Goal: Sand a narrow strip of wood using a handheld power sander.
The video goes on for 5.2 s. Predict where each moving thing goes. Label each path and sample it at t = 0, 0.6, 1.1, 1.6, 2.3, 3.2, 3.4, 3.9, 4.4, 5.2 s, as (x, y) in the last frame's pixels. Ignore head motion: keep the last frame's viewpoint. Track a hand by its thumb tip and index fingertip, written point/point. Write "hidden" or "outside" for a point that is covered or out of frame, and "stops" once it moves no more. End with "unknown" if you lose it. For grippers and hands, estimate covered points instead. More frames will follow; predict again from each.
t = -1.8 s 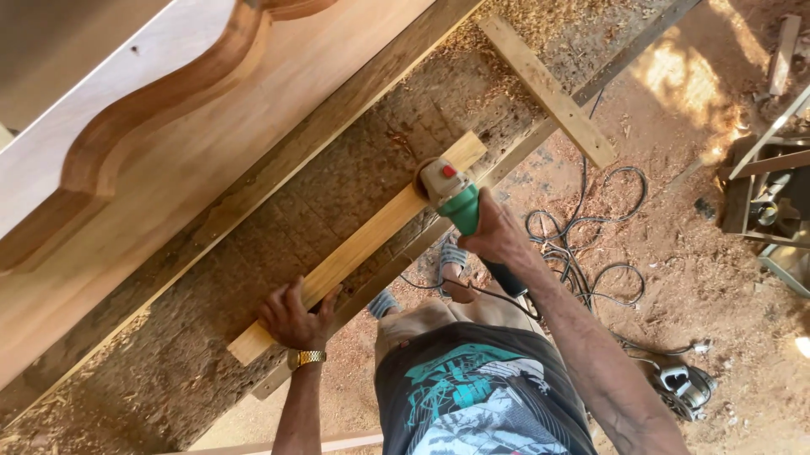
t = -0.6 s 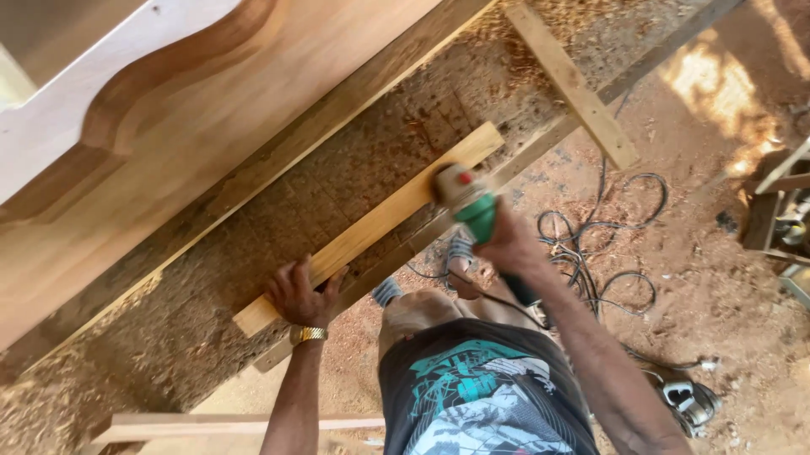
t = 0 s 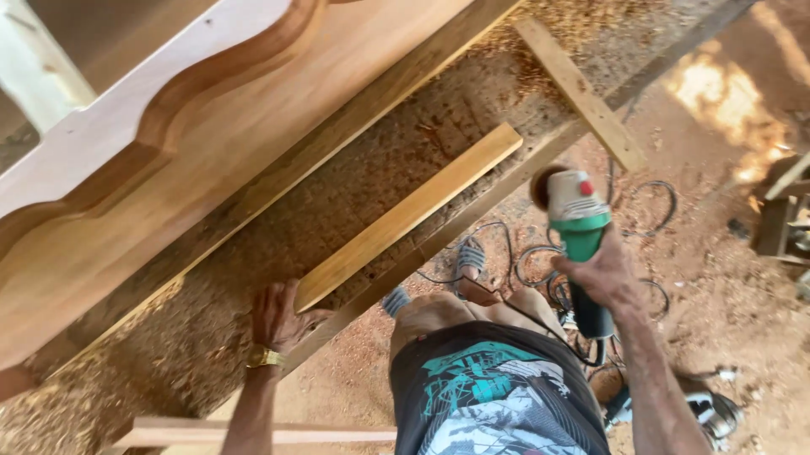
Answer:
green angle grinder sander: (581, 235) (473, 263) (366, 299) (367, 290) (360, 285) (498, 187) (472, 205) (371, 276) (441, 238) (543, 164)
pale yellow wood strip: (405, 216) (447, 169) (428, 173) (428, 167) (431, 159) (439, 172) (434, 173) (431, 169) (459, 165) (453, 174)
left hand: (329, 304)/(300, 277) (356, 275)/(330, 240) (323, 280)/(316, 265) (322, 277)/(316, 266) (324, 278)/(314, 266) (325, 280)/(317, 271) (322, 280)/(314, 272) (321, 278)/(313, 268) (366, 255)/(344, 256) (368, 255)/(345, 263)
right hand: (544, 262)/(585, 232) (446, 293)/(477, 260) (358, 335)/(376, 294) (364, 323)/(378, 284) (365, 321)/(378, 276) (476, 223)/(500, 187) (460, 240)/(478, 203) (384, 308)/(388, 267) (443, 274)/(452, 236) (539, 207)/(552, 154)

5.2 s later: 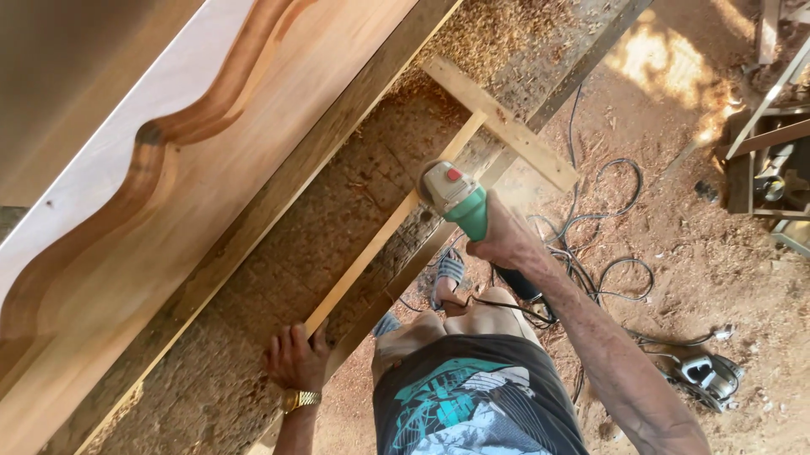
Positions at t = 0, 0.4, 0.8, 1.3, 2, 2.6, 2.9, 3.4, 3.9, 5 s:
green angle grinder sander: (468, 210) (516, 157) (493, 178) (448, 225) (384, 295) (535, 223) (497, 286) (401, 327) (327, 358) (329, 360)
pale yellow wood strip: (395, 222) (389, 233) (390, 228) (395, 224) (398, 217) (388, 239) (375, 243) (380, 229) (390, 213) (376, 212)
left hand: (323, 322)/(302, 333) (317, 330)/(298, 340) (316, 327)/(298, 337) (324, 320)/(303, 330) (322, 324)/(304, 327) (272, 335)/(284, 364) (258, 348)/(262, 346) (306, 344)/(289, 335) (305, 336)/(297, 321) (293, 340)/(287, 329)
right hand: (472, 253)/(475, 199) (510, 204)/(517, 145) (496, 225)/(496, 165) (453, 267)/(458, 222) (396, 331)/(399, 288) (508, 260)/(540, 206) (478, 322)/(500, 273) (390, 369)/(405, 320) (329, 402)/(339, 354) (341, 393)/(343, 349)

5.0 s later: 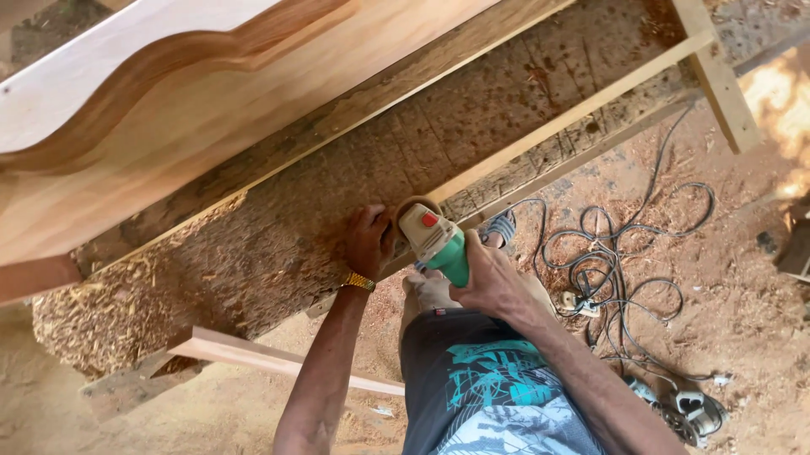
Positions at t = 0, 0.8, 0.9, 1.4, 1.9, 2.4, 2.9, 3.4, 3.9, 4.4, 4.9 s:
green angle grinder sander: (447, 253) (559, 198) (548, 206) (461, 240) (521, 224) (605, 195) (667, 163) (750, 127) (654, 166) (576, 204) (545, 211)
pale yellow wood strip: (552, 126) (556, 131) (557, 129) (563, 135) (558, 146) (548, 156) (530, 165) (525, 168) (533, 161) (576, 146) (572, 151)
left hand: (399, 223)/(396, 209) (406, 224)/(399, 211) (406, 224)/(399, 211) (414, 225)/(403, 210) (438, 217)/(414, 218) (433, 222)/(415, 223) (423, 229)/(407, 231) (421, 230)/(401, 231) (419, 227)/(406, 227) (457, 221)/(430, 223) (462, 223)/(429, 222)
right hand: (449, 287)/(464, 247) (529, 232)/(558, 194) (522, 237)/(548, 198) (468, 275)/(483, 236) (512, 258)/(532, 223) (592, 242)/(614, 202) (650, 210)/(677, 149) (718, 171)/(752, 125) (635, 209)/(664, 152) (563, 242)/(587, 206) (538, 251)/(564, 212)

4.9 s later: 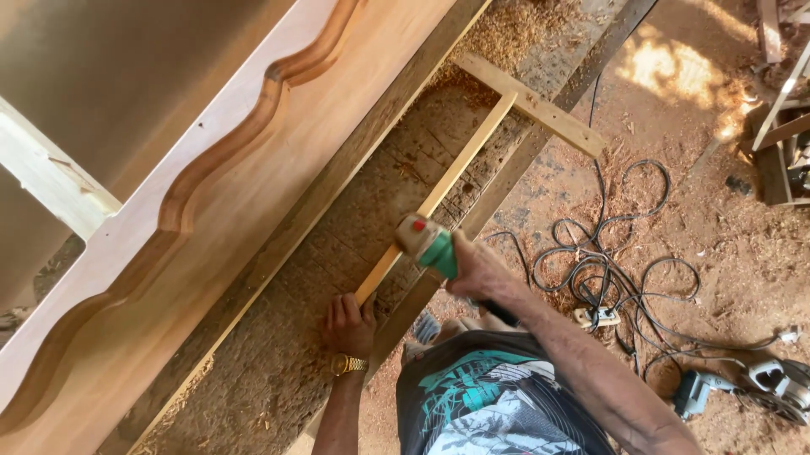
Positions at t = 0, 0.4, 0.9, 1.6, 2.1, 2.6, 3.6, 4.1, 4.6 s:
green angle grinder sander: (438, 252) (494, 226) (420, 294) (388, 300) (345, 323) (356, 306) (355, 315) (354, 316) (407, 253)
pale yellow wood strip: (435, 197) (410, 215) (409, 216) (400, 203) (404, 203) (401, 209) (410, 211) (408, 211) (406, 217)
left hand: (376, 294)/(355, 304) (349, 323)/(333, 321) (345, 328)/(344, 330) (342, 312)/(338, 302) (344, 324)/(334, 310) (337, 322)/(331, 315) (337, 328)/(326, 320) (338, 334)/(323, 325) (335, 337)/(327, 331)
right hand: (449, 286)/(454, 245) (491, 263)/(502, 225) (419, 329)/(422, 286) (379, 344)/(392, 300) (353, 368)/(357, 313) (362, 343)/(370, 298) (372, 346)/(371, 304) (375, 344)/(371, 305) (420, 287)/(420, 250)

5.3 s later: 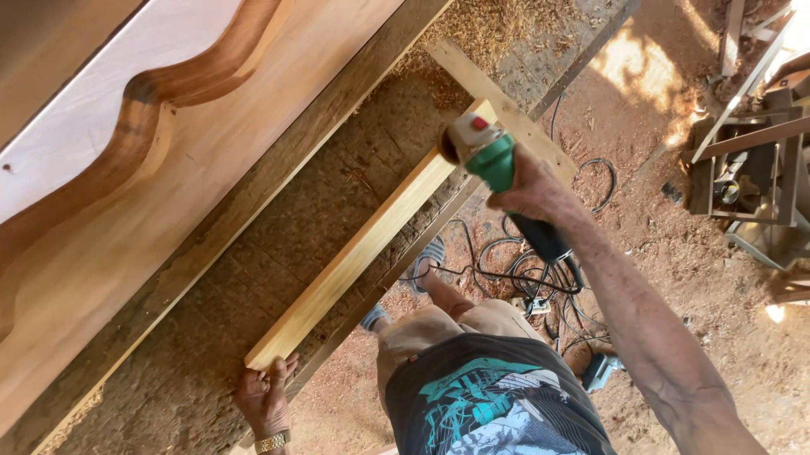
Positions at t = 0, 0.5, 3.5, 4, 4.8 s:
green angle grinder sander: (492, 161) (562, 143) (684, 274) (601, 310) (556, 307)
pale yellow wood strip: (368, 238) (377, 230) outside outside hidden
reddish-brown wood strip: hidden hidden outside (418, 238) (405, 242)
left hand: (283, 364)/(280, 379) (282, 368)/(273, 365) (555, 63)/(520, 44) (344, 336)/(327, 313) (354, 348)/(330, 315)
right hand: (497, 212)/(496, 151) (537, 185)/(563, 134) (647, 284)/(688, 258) (565, 338)/(601, 295) (518, 335)/(553, 298)

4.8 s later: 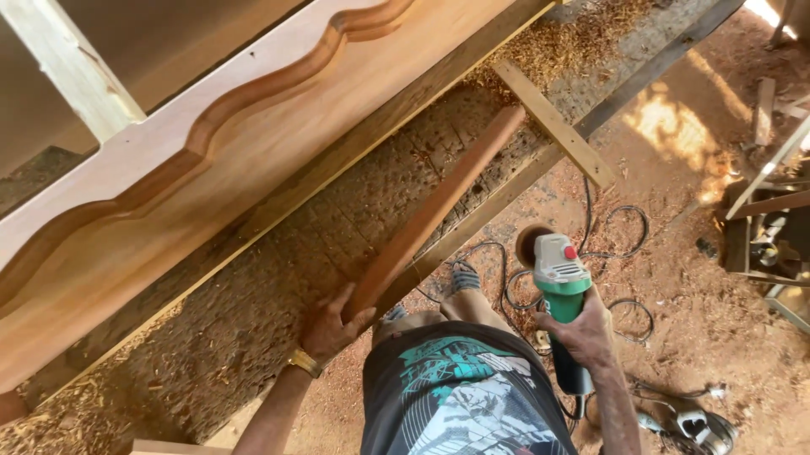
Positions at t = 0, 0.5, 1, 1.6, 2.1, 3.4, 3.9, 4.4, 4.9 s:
green angle grinder sander: (564, 293) (485, 282) (393, 297) (365, 302) (357, 317) (346, 304) (375, 296) (359, 310) (378, 290)
reddish-brown wood strip: (435, 212) (420, 208) (422, 203) (407, 208) stops
left hand: (374, 313)/(356, 285) (364, 302)/(324, 264) (342, 307)/(321, 284) (332, 310)/(317, 284) (246, 342)/(240, 342) (304, 328)/(299, 322) (296, 306)/(291, 292) (285, 302)/(292, 282) (288, 303)/(294, 284)
right hand: (527, 314)/(563, 288) (468, 307)/(489, 277) (385, 332)/(398, 291) (362, 336)/(372, 298) (358, 347)/(365, 307) (347, 334)/(355, 298) (367, 329)/(379, 290) (359, 341)/(365, 304) (376, 321)/(386, 287)

